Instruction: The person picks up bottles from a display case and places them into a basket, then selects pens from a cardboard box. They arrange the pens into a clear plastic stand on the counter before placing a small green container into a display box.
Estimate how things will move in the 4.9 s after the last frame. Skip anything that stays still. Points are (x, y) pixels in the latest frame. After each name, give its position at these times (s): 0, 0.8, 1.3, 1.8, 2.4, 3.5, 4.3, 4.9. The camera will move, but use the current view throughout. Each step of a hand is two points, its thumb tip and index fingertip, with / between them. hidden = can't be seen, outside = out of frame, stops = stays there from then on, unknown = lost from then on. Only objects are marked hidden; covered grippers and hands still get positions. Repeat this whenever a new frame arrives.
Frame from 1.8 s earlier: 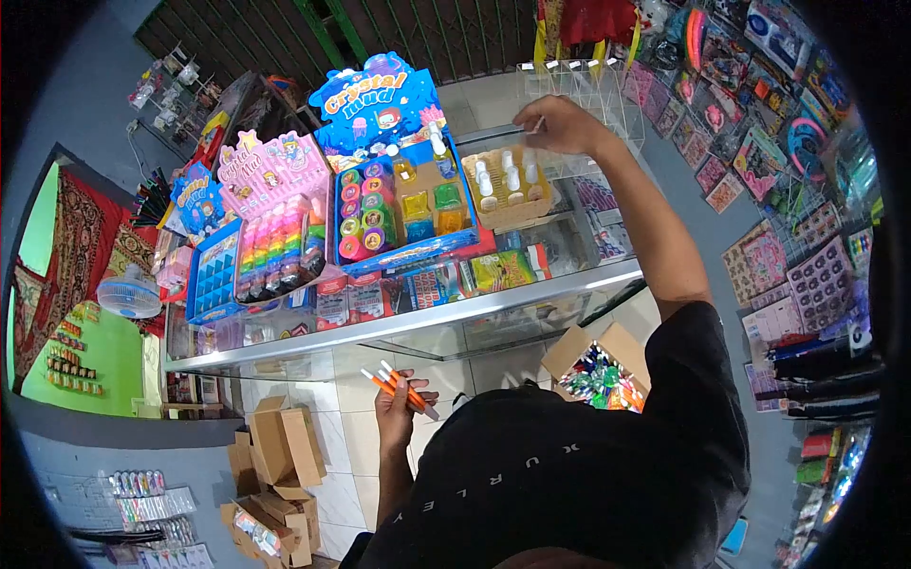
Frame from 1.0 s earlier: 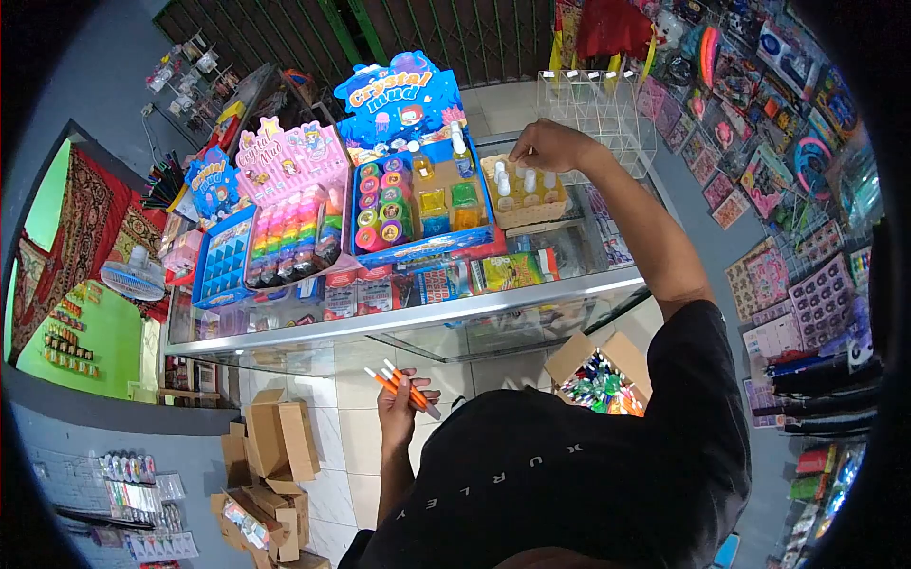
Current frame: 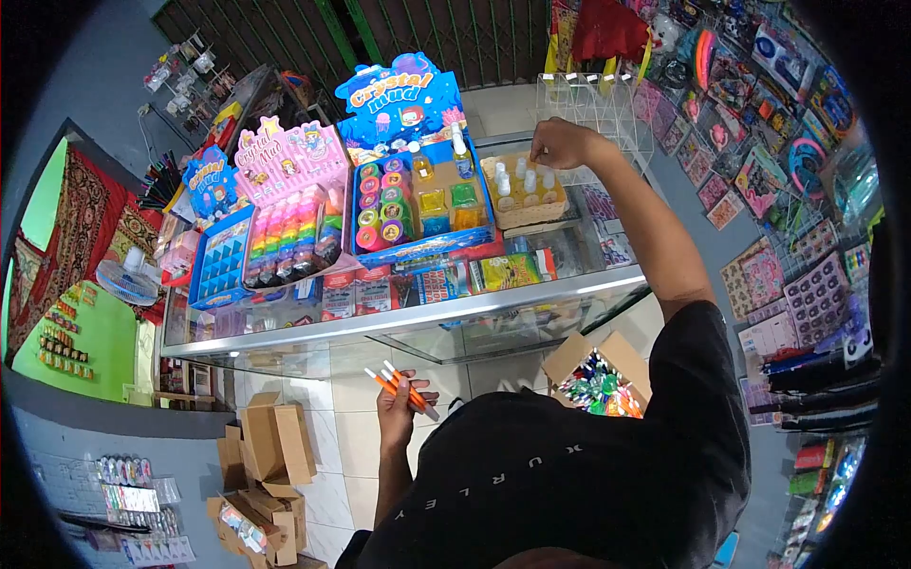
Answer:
orange pen with white cap: (408, 387) (413, 388) (408, 385) (405, 385) (406, 388) (406, 384) (450, 324) (600, 212)
orange pen with white cap: (401, 390) (407, 391) (402, 387) (400, 386) (401, 390) (401, 386) (447, 331) (459, 341)
orange pen with white cap: (394, 390) (398, 390) (394, 387) (391, 387) (392, 390) (392, 385) (433, 329) (446, 333)
left hand: (402, 379)/(412, 374) (405, 380)/(416, 375) (401, 377)/(413, 373) (400, 378)/(411, 374) (400, 381)/(411, 376) (400, 375)/(410, 370) (450, 322)/(460, 310) (461, 327)/(478, 317)
right hand: (543, 159)/(535, 157) (544, 175)/(539, 161) (535, 184)/(532, 173) (532, 181)/(529, 171) (552, 176)/(543, 160) (554, 182)/(549, 165) (471, 364)/(484, 359) (628, 244)/(627, 245)

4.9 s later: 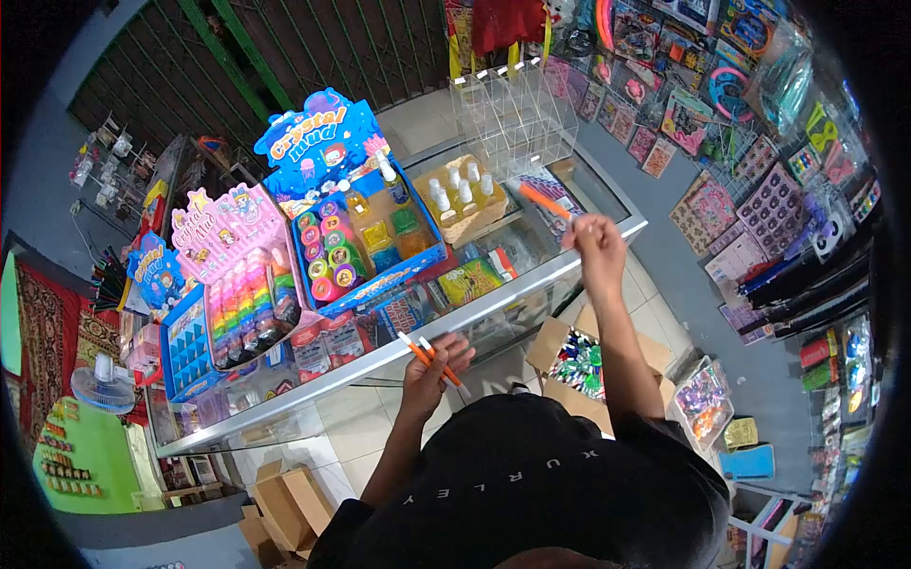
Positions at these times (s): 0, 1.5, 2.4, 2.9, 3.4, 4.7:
orange pen with white cap: (547, 203) (492, 160) stops
orange pen with white cap: (441, 364) (520, 194) (493, 155) stops
orange pen with white cap: (427, 360) (425, 368) (414, 384) (445, 375) (530, 157) (500, 157)
left hand: (440, 350)/(452, 336) (423, 358)/(438, 330) (397, 379)/(416, 348) (445, 375)/(455, 340) (463, 392)/(448, 353) (491, 383)/(495, 365)
right hand: (579, 223)/(578, 224) (549, 224)/(544, 225) (499, 265)/(499, 268) (486, 363)/(468, 350) (563, 181)/(553, 178) (503, 369)/(501, 367)

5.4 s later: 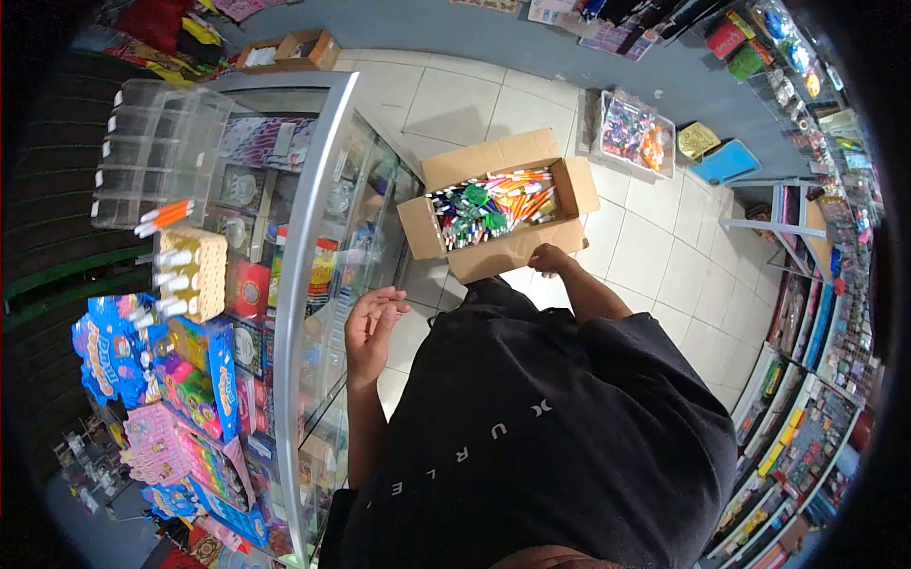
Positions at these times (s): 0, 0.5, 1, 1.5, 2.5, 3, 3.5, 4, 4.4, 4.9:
bunch of orange pens: (527, 192) (527, 192) (527, 192) (529, 192) (539, 202) (548, 204) (539, 203) (505, 219) (361, 358) hidden
left hand: (392, 310)/(392, 290) (423, 276)/(423, 268) (418, 272)/(416, 267) (456, 336)/(451, 338) (452, 332)/(444, 332) (442, 334)/(432, 334) (421, 325)/(409, 321) (393, 328)/(384, 310) (365, 376)/(342, 356) (365, 429)/(362, 413)
right hand: (530, 263)/(534, 267) (509, 225)/(511, 225) (521, 207)/(525, 209) (519, 200)/(532, 201) (532, 210)/(549, 213) (541, 212)/(547, 218) (532, 208)/(534, 213) (488, 224)/(491, 224) (394, 348)/(382, 337) (380, 425)/(373, 418)

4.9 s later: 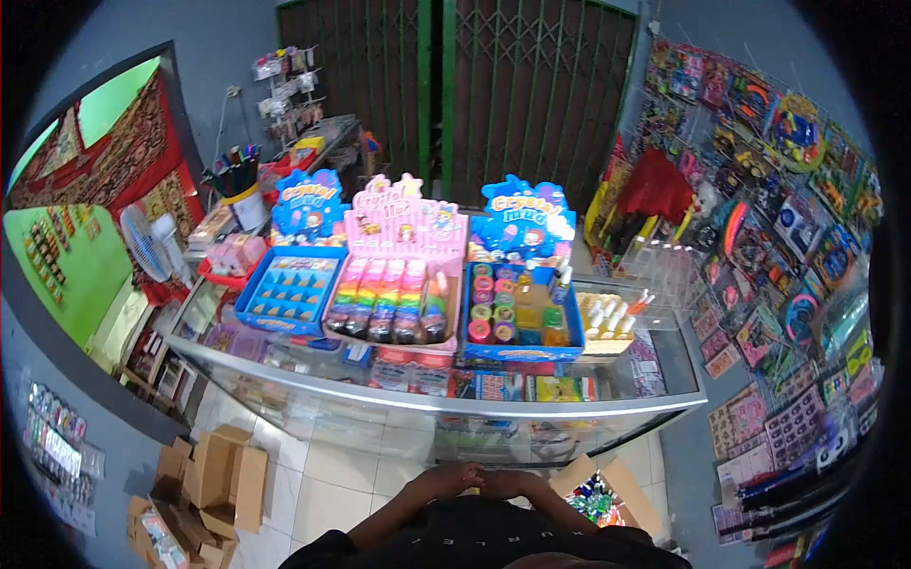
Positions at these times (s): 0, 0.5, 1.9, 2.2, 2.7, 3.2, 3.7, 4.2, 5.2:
bunch of orange pens: hidden hidden (513, 463) (514, 466) (523, 473) (519, 474) (516, 476) (516, 479) (561, 436)
small yellow bottle with white cap: hidden hidden (632, 326) (629, 312) (616, 316) (606, 317) (603, 322) (607, 324) (622, 325)
left hand: (482, 482)/(481, 475) (457, 496)/(450, 490) (504, 474)/(501, 466) (507, 478)/(498, 473) (515, 485)/(504, 483) (512, 486)/(501, 485) (510, 488)/(500, 487) (509, 491)/(499, 490) (558, 451)/(557, 454)
right hand: (478, 493)/(469, 485) (452, 500)/(446, 488) (661, 324)/(657, 322) (654, 303)/(654, 301) (636, 313)/(635, 309) (621, 313)/(619, 307) (608, 325)/(611, 319) (609, 329)/(613, 318) (655, 402)/(646, 407)

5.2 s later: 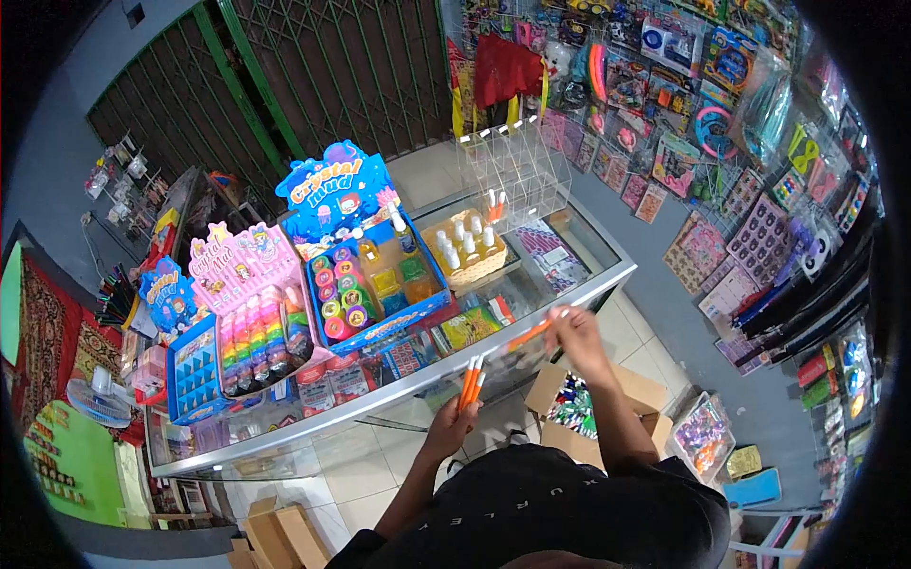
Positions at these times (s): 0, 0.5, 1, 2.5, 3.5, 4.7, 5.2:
bunch of orange pens: (470, 388) (445, 406) (440, 409) (448, 409) (439, 414) (461, 397) (467, 392)
orange pen with white cap: (531, 334) (524, 188) (493, 208) stops
orange pen with white cap: hidden hidden hidden (537, 210) (502, 205) stops
left hand: (475, 405)/(480, 405) (453, 426)/(455, 425) (452, 428)/(454, 424) (454, 423)/(464, 416) (448, 428)/(456, 420) (461, 414)/(469, 406) (466, 412)/(474, 411)
right hand: (553, 313)/(547, 321) (539, 183)/(537, 183) (508, 243)/(502, 238) (553, 219)/(550, 210) (500, 300)/(495, 282) (486, 346)/(486, 351) (482, 362)/(473, 357)

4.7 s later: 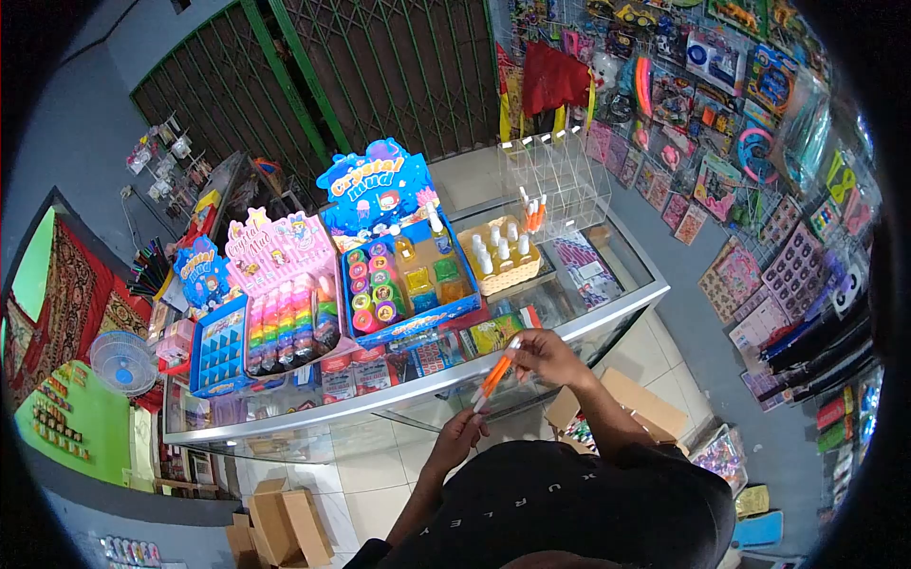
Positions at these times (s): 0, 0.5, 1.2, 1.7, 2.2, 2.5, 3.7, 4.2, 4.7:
bunch of orange pens: (480, 403) (486, 397) (463, 411) (481, 404) (466, 410) (463, 416) (462, 422) (459, 423) (466, 419)
orange pen with white cap: (500, 368) (506, 368) (573, 185) (574, 238) (566, 203) (533, 194) (546, 172) (571, 199) (566, 182)
left hand: (478, 419)/(487, 412) (483, 418)/(491, 418) (466, 430)/(475, 428) (480, 422)/(489, 419) (467, 429)/(476, 425) (464, 435)/(473, 430) (466, 440)/(473, 441) stops
right hand: (510, 354)/(510, 359) (504, 369)/(496, 363) (592, 178)/(590, 176) (565, 272)/(573, 250) (544, 228)/(554, 225) (519, 208)/(534, 205) (536, 175)/(547, 178) (563, 192)/(550, 197) (551, 184)/(553, 185)

